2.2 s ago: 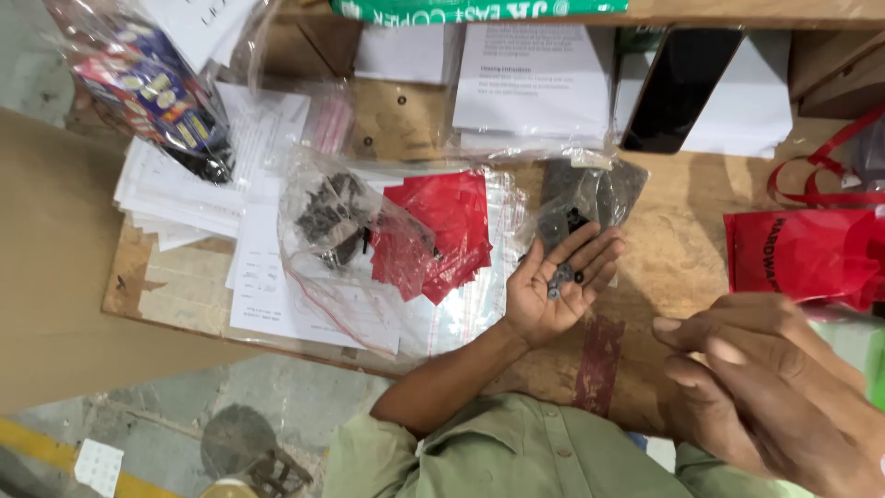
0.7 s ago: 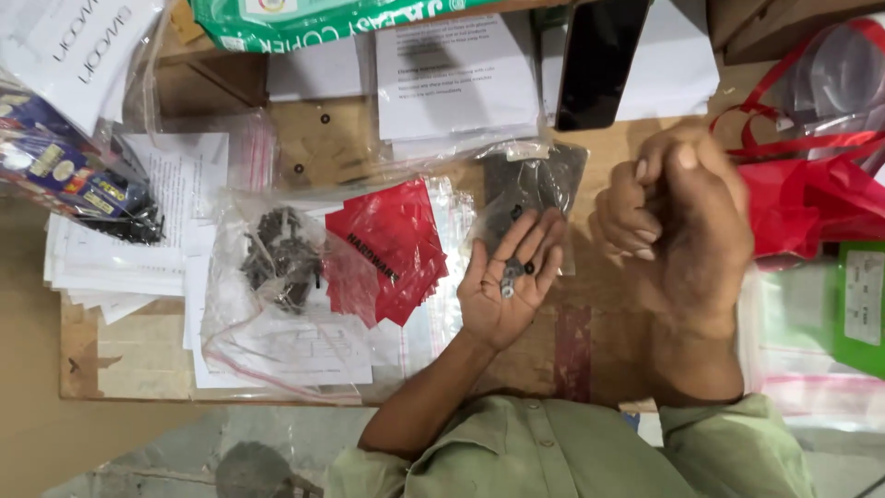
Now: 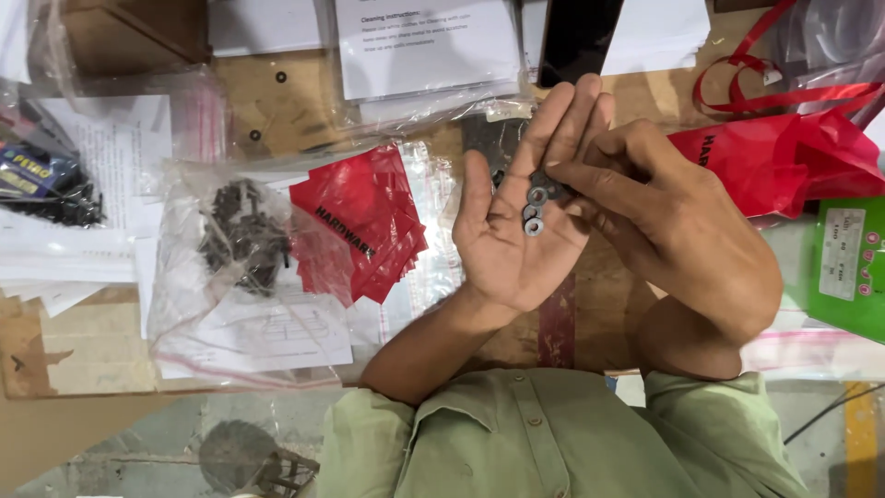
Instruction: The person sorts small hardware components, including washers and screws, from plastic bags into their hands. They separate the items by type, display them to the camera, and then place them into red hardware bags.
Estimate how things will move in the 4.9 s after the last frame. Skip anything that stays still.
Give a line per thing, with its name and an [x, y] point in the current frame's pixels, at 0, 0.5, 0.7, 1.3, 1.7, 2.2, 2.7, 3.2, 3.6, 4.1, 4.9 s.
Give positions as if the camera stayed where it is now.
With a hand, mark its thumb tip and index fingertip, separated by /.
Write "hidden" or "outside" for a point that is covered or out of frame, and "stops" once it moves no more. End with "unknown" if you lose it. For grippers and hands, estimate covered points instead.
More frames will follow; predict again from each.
left hand: [469, 149]/[564, 92] [463, 148]/[570, 87] [452, 151]/[558, 86] [445, 149]/[554, 88] [444, 159]/[555, 88] [485, 164]/[547, 146] [644, 250]/[628, 313] [383, 251]/[412, 338] [321, 237]/[379, 325] [351, 224]/[406, 322] [371, 232]/[420, 329]
right hand: [591, 219]/[559, 162] [559, 227]/[555, 182] [574, 238]/[562, 211] [566, 263]/[535, 231] [580, 213]/[576, 169] unknown

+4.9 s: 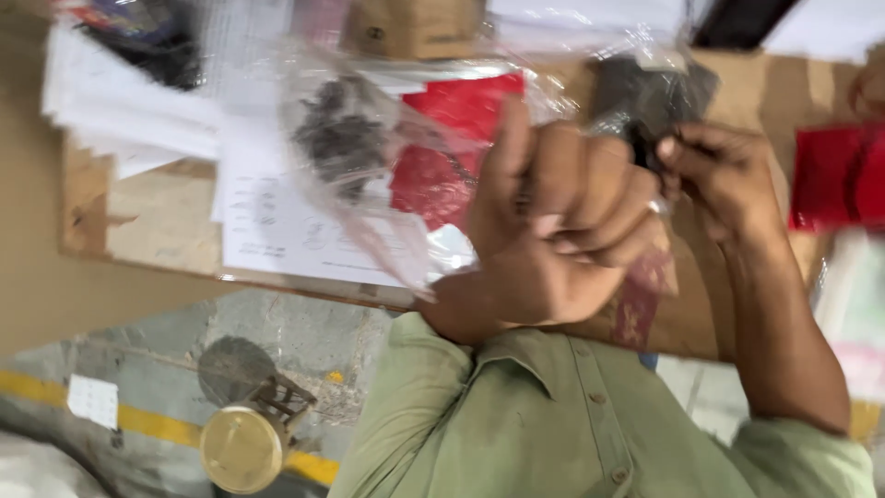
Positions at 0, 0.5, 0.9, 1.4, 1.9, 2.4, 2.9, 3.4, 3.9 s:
bunch of dark metal washers: hidden hidden hidden hidden hidden hidden [574, 244] [545, 259] [547, 260]
bunch of dark metal washers: hidden [670, 168] [679, 189] [666, 207] [669, 222] [685, 242] [683, 237] [657, 246] [658, 248]
left hand: [511, 102]/[539, 231] [504, 100]/[537, 221] [509, 85]/[537, 211] [587, 181]/[582, 236] [666, 271]/[685, 226] [682, 286]/[705, 243] [541, 190]/[604, 193] [483, 198]/[576, 185] [479, 202]/[578, 189]
right hand: [668, 152]/[660, 142] [694, 180]/[672, 144] [756, 164]/[686, 160] [774, 195]/[677, 162] [787, 222]/[680, 170] [789, 229]/[694, 180] [789, 229]/[687, 176] [764, 234]/[659, 189] [768, 236]/[663, 189]

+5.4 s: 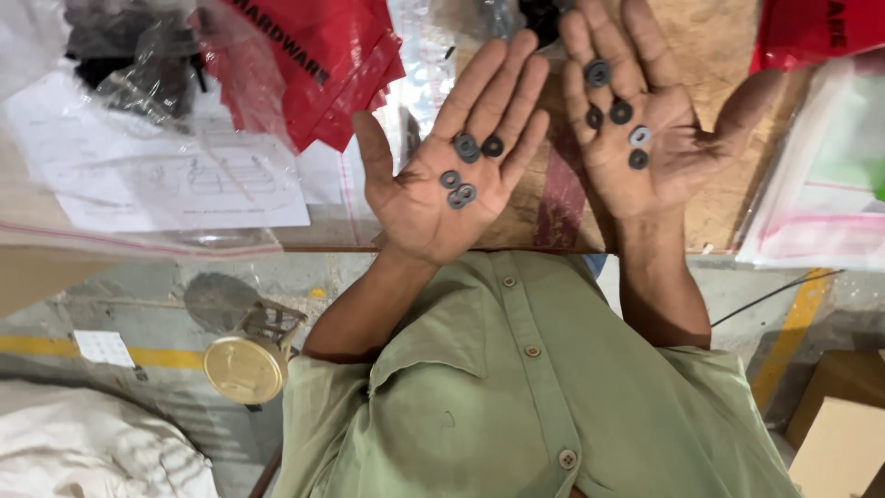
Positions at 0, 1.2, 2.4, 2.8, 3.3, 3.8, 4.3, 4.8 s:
bunch of dark metal washers: [619, 118] [614, 123] [606, 129] [610, 123] [605, 124] [602, 124] [626, 122] [635, 113]
left hand: [349, 103]/[497, 41] [348, 100]/[495, 44] [362, 120]/[500, 61] [360, 120]/[498, 61] [351, 118]/[487, 56] [351, 115]/[489, 50] [360, 113]/[507, 47] [369, 112]/[506, 48]
right hand: [786, 78]/[632, 3] [744, 83]/[623, 11] [602, 108]/[612, 36] [654, 82]/[612, 34] [739, 61]/[608, 28] [761, 74]/[606, 21] [775, 98]/[635, 19] [778, 65]/[649, 6]

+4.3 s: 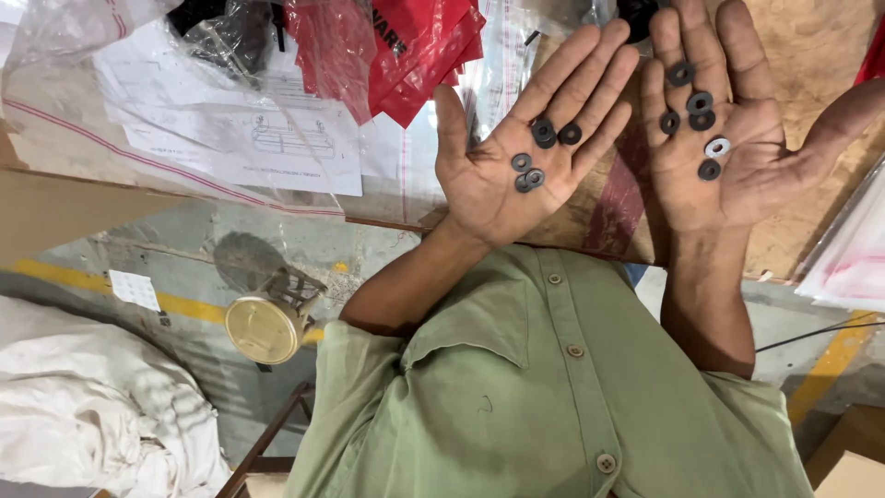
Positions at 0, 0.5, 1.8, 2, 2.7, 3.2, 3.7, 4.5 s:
bunch of dark metal washers: [539, 154] [539, 153] hidden hidden [636, 164] [635, 167] [674, 219] [684, 231]
bunch of dark metal washers: [697, 122] [704, 116] hidden hidden [636, 164] [635, 167] [674, 219] [684, 231]
red hardware bag: [387, 44] [387, 44] [387, 44] [387, 44] [409, 4] outside [587, 81] [589, 119]
left hand: [426, 77]/[587, 28] [435, 77]/[587, 28] [694, 132]/[706, 120] [642, 121]/[665, 91] outside outside [616, 140]/[616, 120] [617, 159]/[630, 140]
right hand: [870, 112]/[725, 15] [871, 82]/[741, 5] [619, 149]/[599, 108] [640, 138]/[590, 117] [678, 116]/[641, 121] [677, 126]/[645, 131] [710, 183]/[682, 173] [718, 198]/[680, 177]

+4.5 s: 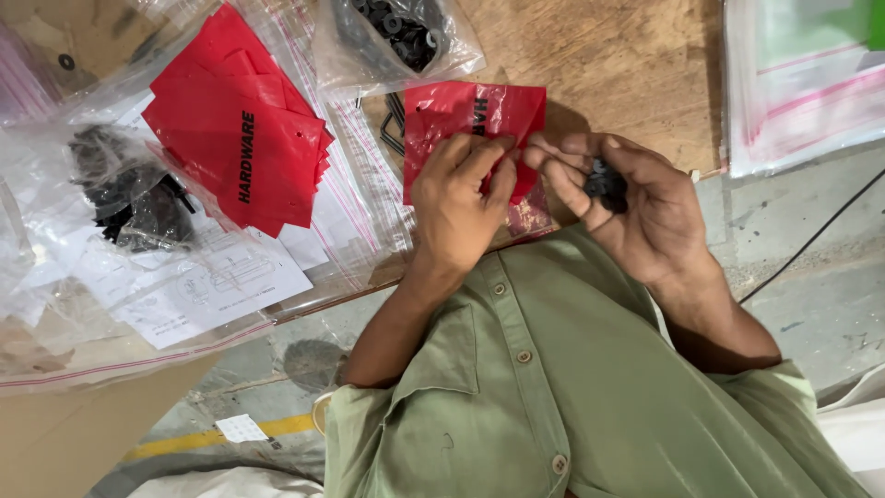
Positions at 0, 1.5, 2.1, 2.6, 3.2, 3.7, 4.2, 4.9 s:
red hardware bag: [473, 133] [581, 100] [626, 88] [626, 88] [653, 43] [770, 37] [822, 21] [541, 244]
black Allen key: hidden hidden [378, 132] [448, 171] [851, 95] [813, 53] hidden hidden
left hand: [507, 157]/[506, 137] [571, 149]/[579, 115] [388, 152]/[371, 136] [423, 182]/[415, 174] [667, 96]/[753, 80] [736, 90]/[784, 68] [713, 91]/[801, 50] [497, 211]/[511, 190]
right hand: [617, 141]/[572, 141] [746, 48]/[567, 79] [571, 135]/[568, 113] [551, 178]/[545, 139] [853, 130]/[856, 126] [842, 85]/[851, 69] outside [472, 85]/[411, 67]

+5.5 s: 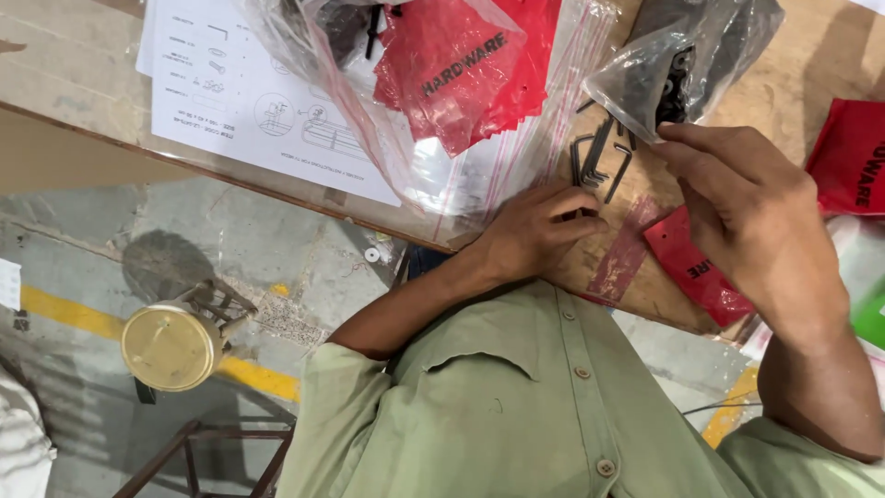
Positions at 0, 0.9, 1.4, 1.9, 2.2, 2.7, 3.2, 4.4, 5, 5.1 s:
large clear bag of screws: [387, 66] [395, 43] [393, 53] [415, 66] [408, 36] [408, 42] [398, 44] [391, 171] stops
bunch of black screws: hidden hidden hidden hidden hidden hidden hidden [684, 283] [712, 291] [714, 296]
left hand: [572, 238]/[597, 229] [457, 270]/[462, 266] [359, 102]/[266, 59] [343, 97]/[279, 58] [336, 90]/[264, 41] [335, 85]/[265, 37] [332, 87]/[265, 35] [565, 237]/[629, 219] [545, 225]/[630, 213] [547, 226]/[631, 216]
right hand: [686, 178]/[662, 143] [367, 73]/[306, 32] [362, 53]/[307, 6] [358, 59]/[303, 9] [329, 27]/[304, 1] outside outside [732, 275]/[701, 277] [806, 312]/[736, 248] [771, 321]/[731, 252]

